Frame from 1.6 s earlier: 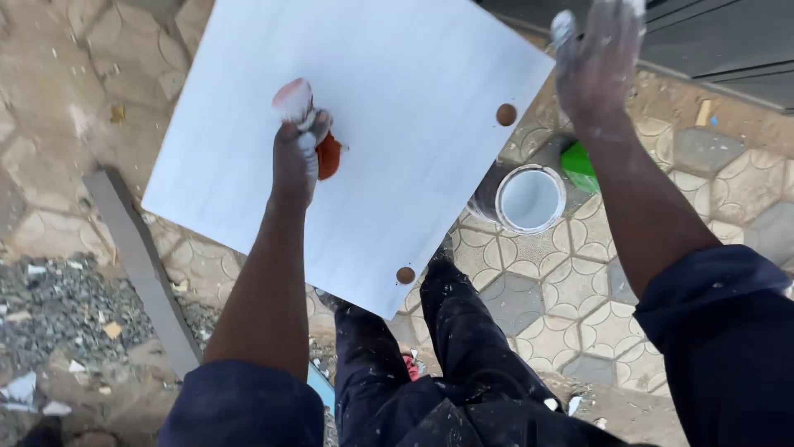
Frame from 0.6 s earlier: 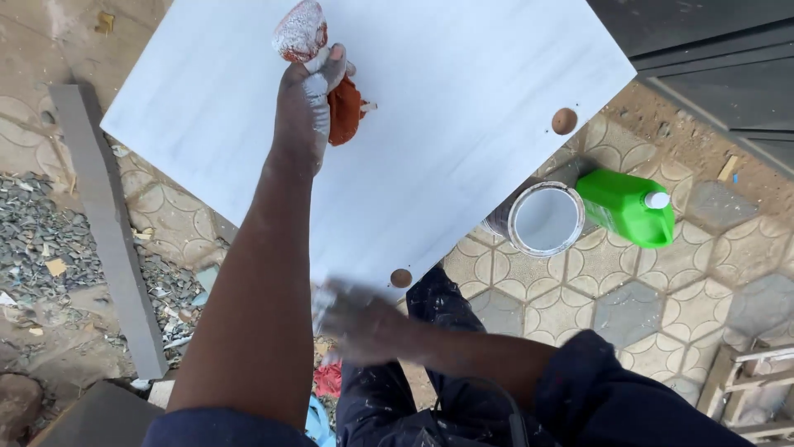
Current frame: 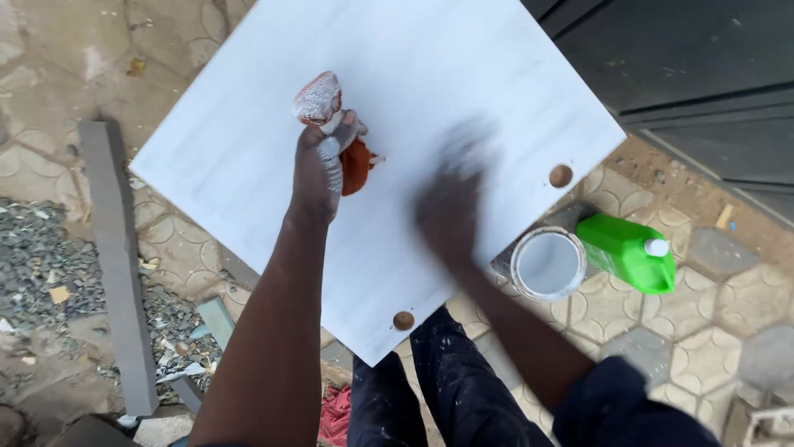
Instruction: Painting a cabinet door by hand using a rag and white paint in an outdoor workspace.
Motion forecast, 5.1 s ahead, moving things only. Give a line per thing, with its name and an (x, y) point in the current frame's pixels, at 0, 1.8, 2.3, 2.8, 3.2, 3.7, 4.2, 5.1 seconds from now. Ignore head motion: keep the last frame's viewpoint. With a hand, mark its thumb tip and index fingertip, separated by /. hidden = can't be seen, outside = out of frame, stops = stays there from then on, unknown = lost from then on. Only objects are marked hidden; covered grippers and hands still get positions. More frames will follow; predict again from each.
paint-stained orange rag pad: (337, 134) (124, 62) (56, 87) (93, 144) (63, 130) (38, 126) (102, 167) (334, 178)
left hand: (354, 116)/(361, 126) (144, 46)/(143, 39) (45, 70)/(87, 67) (84, 121)/(98, 120) (46, 112)/(70, 109) outside/(49, 88) (70, 149)/(111, 125) (353, 170)/(351, 152)
right hand: (443, 198)/(451, 189) (231, 228)/(207, 186) (185, 219)/(152, 191) outside (332, 64)/outside (131, 281)/(110, 266) (216, 101)/(213, 60) (544, 61)/(566, 32)

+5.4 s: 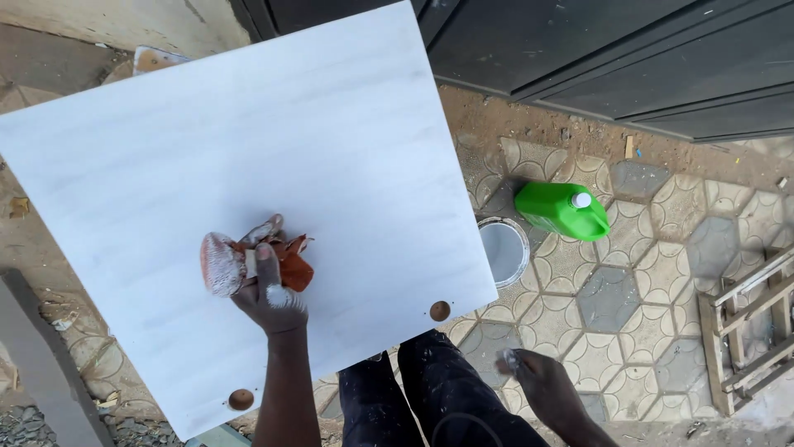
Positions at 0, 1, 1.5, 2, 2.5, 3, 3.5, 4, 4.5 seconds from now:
paint-stained orange rag pad: (257, 263) (260, 271) (241, 274) (191, 364) outside outside outside (217, 385) (201, 432)
bright red cloth: hidden hidden hidden (229, 260) (229, 260) (229, 260) (229, 260) (229, 260) (212, 365)
left hand: (264, 248)/(242, 229) (275, 245)/(244, 232) (250, 256)/(246, 249) (196, 352)/(170, 339) outside/(151, 433) outside/(166, 416) outside (206, 373)/(218, 363) (188, 423)/(191, 411)
right hand: (502, 346)/(495, 346) (502, 302)/(500, 319) (322, 218)/(321, 173) (129, 193)/(103, 139) (43, 145)/(50, 134) (92, 329)/(107, 319) outside (232, 293)/(238, 274) (220, 356)/(219, 339)

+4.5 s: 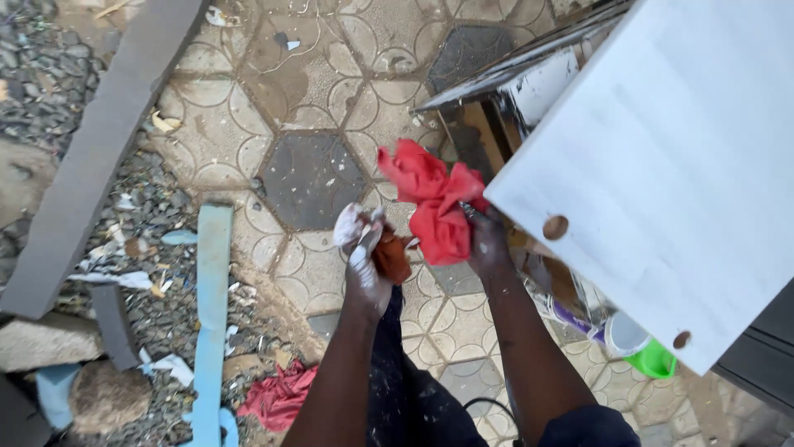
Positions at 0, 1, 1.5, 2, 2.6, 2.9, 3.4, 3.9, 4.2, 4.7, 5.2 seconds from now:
white cabinet door with two hinge holes: (676, 168) (676, 168) (676, 168) (682, 153) (752, 180) outside (626, 226) (713, 174) (692, 177) stops
paint-stained orange rag pad: (375, 245) (430, 205) (542, 122) (630, 64) outside outside outside (576, 25) (522, 49) (531, 60) (529, 23)
bright red cloth: (434, 199) (550, 134) outside outside outside outside (792, 305) outside (700, 312) (793, 441) outside
left hand: (377, 226)/(381, 217) (433, 190)/(456, 163) (567, 120)/(539, 94) (652, 56)/(642, 36) outside outside outside outside (531, 21)/(541, 8) (559, 40)/(552, 15) outside
right hand: (463, 199)/(466, 185) (569, 198)/(579, 167) (602, 48)/outside outside/(774, 268) outside outside (739, 325)/(755, 313) outside (635, 286)/(680, 289) (740, 403)/(757, 414) outside/(778, 275)

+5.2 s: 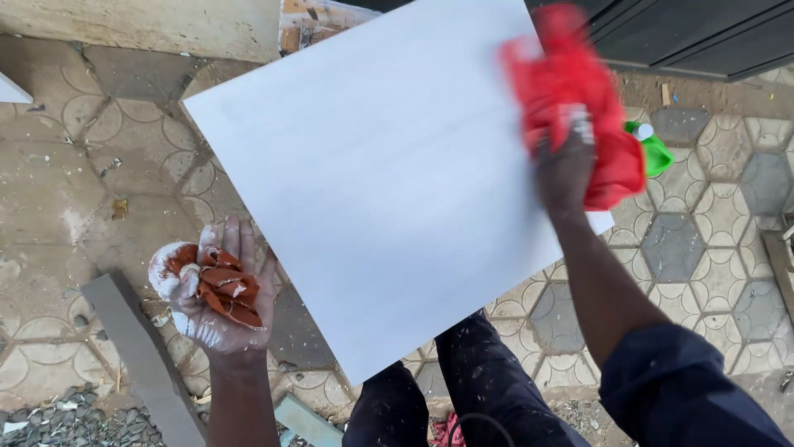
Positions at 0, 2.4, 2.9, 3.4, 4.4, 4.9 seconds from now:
white cabinet door with two hinge holes: (391, 168) (391, 168) (391, 168) (391, 168) (391, 168) (413, 184)
paint-stained orange rag pad: (207, 282) (289, 393) (295, 406) (277, 434) (297, 392) (301, 340)
bright red cloth: (573, 112) (588, 187) (611, 217) (301, 382) (298, 262) hidden
left hand: (190, 276)/(204, 233) (281, 382)/(304, 353) (285, 403)/(296, 371) (269, 433)/(281, 404) (302, 379)/(291, 364) (318, 313)/(317, 327)
right hand: (541, 138)/(535, 138) (547, 212)/(546, 195) (565, 219)/(603, 209) (332, 394)/(333, 376) (421, 318)/(409, 300) (478, 301)/(451, 268)

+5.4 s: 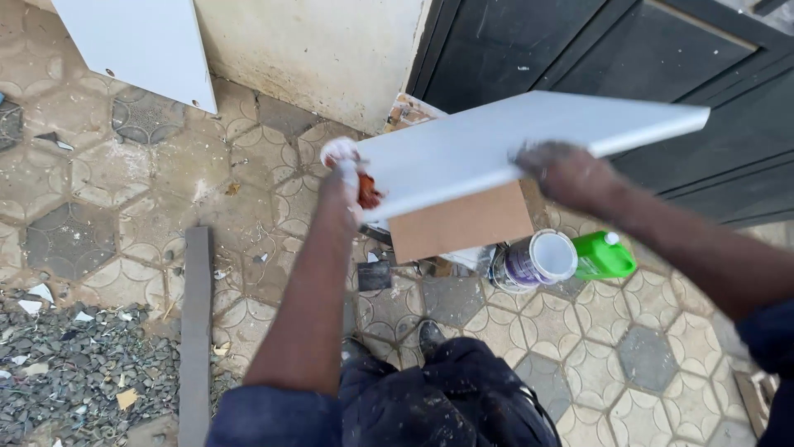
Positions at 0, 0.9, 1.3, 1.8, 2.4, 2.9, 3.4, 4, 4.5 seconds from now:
white cabinet door with two hinge holes: (496, 149) (477, 175) (472, 179) (463, 181) (461, 170) (461, 170) (486, 184) (477, 191) (487, 209)
paint-stained orange rag pad: (351, 174) (368, 170) (373, 149) (368, 184) (503, 215) (582, 297) (582, 269) (572, 266) (544, 251)
left hand: (366, 167)/(363, 173) (367, 167)/(370, 181) (381, 136)/(386, 149) (373, 173)/(377, 179) (507, 201)/(511, 221) (574, 297)/(571, 313) (579, 253)/(565, 247) (550, 278)/(546, 277) (551, 277)/(551, 278)
right hand: (538, 173)/(519, 160) (489, 108)/(482, 99) (455, 122)/(454, 119) (526, 206)/(556, 196) (518, 214)/(509, 225) (585, 287)/(570, 283) (580, 266)/(580, 258) (569, 266)/(570, 259) (539, 252)/(538, 253)

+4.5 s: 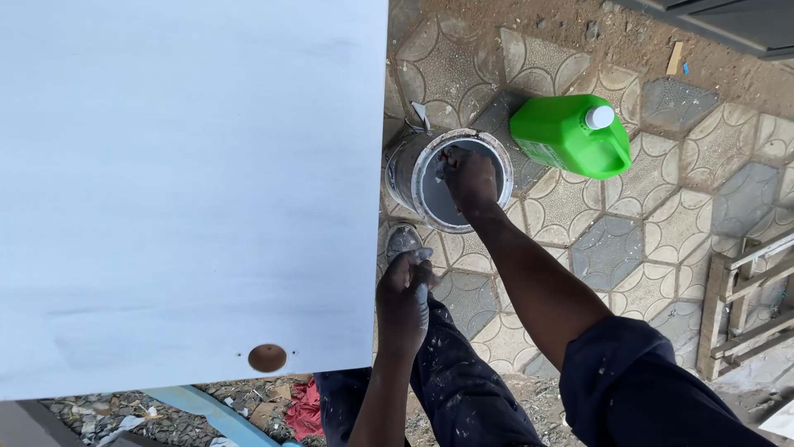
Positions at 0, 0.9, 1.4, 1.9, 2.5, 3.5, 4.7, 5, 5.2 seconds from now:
paint-stained orange rag pad: (452, 165) (456, 202) (461, 213) (469, 259) (406, 294) (424, 14) (381, 357) (379, 127) outside
left hand: (430, 265)/(434, 257) (428, 228)/(416, 210) (428, 232)/(414, 213) (410, 325)/(411, 337) outside/(146, 66) outside outside outside outside
right hand: (441, 171)/(443, 168) (451, 189)/(445, 188) (452, 201)/(451, 206) (481, 248)/(469, 216) (417, 290)/(404, 275) (450, 5)/(414, 28) (386, 377)/(371, 377) (390, 155)/(380, 156) outside

